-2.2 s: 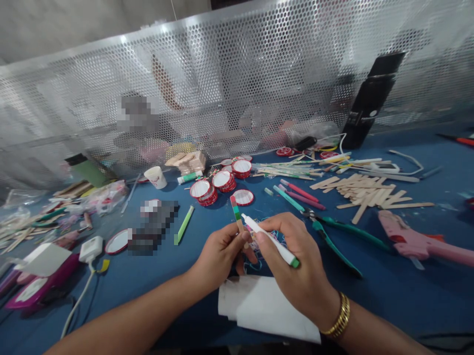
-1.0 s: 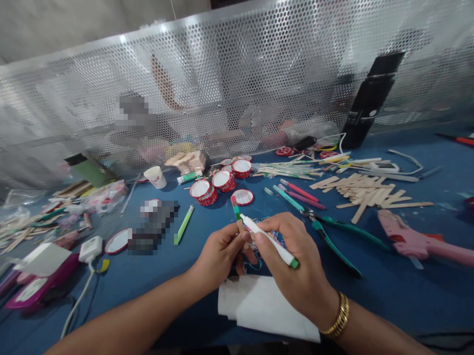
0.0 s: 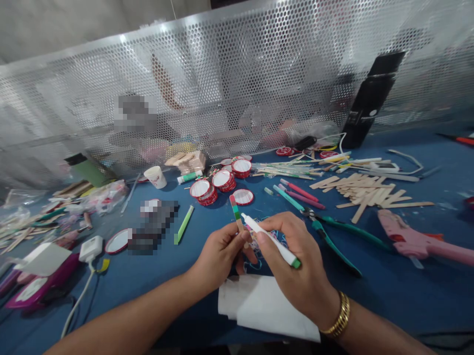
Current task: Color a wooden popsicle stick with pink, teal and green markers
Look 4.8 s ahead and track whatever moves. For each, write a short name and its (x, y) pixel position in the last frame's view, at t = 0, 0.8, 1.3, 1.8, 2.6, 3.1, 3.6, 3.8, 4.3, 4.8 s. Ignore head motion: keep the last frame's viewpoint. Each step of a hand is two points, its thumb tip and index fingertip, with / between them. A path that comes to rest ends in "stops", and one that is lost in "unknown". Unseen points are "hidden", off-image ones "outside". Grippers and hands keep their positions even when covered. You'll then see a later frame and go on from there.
white marker with green end: (271, 241) (269, 241) (271, 239) (268, 244) (267, 244) (270, 241) (272, 223) (265, 225) (262, 228) (266, 231)
popsicle stick with pink and green bands: (238, 220) (239, 220) (239, 219) (238, 217) (238, 217) (238, 220) (237, 218) (234, 218) (229, 215) (235, 222)
left hand: (253, 230)/(252, 244) (252, 229)/(250, 245) (252, 229)/(250, 243) (252, 228)/(251, 243) (252, 229)/(251, 242) (252, 227)/(249, 242) (251, 224)/(250, 239) (250, 223)/(250, 239) (243, 220)/(244, 238) (248, 227)/(244, 250)
right hand: (263, 235)/(260, 235) (262, 236)/(259, 237) (263, 235)/(260, 236) (260, 237)/(258, 238) (260, 237)/(258, 238) (264, 235)/(261, 235) (256, 224)/(255, 210) (256, 223)/(250, 218) (256, 226)/(248, 218) (259, 232)/(252, 220)

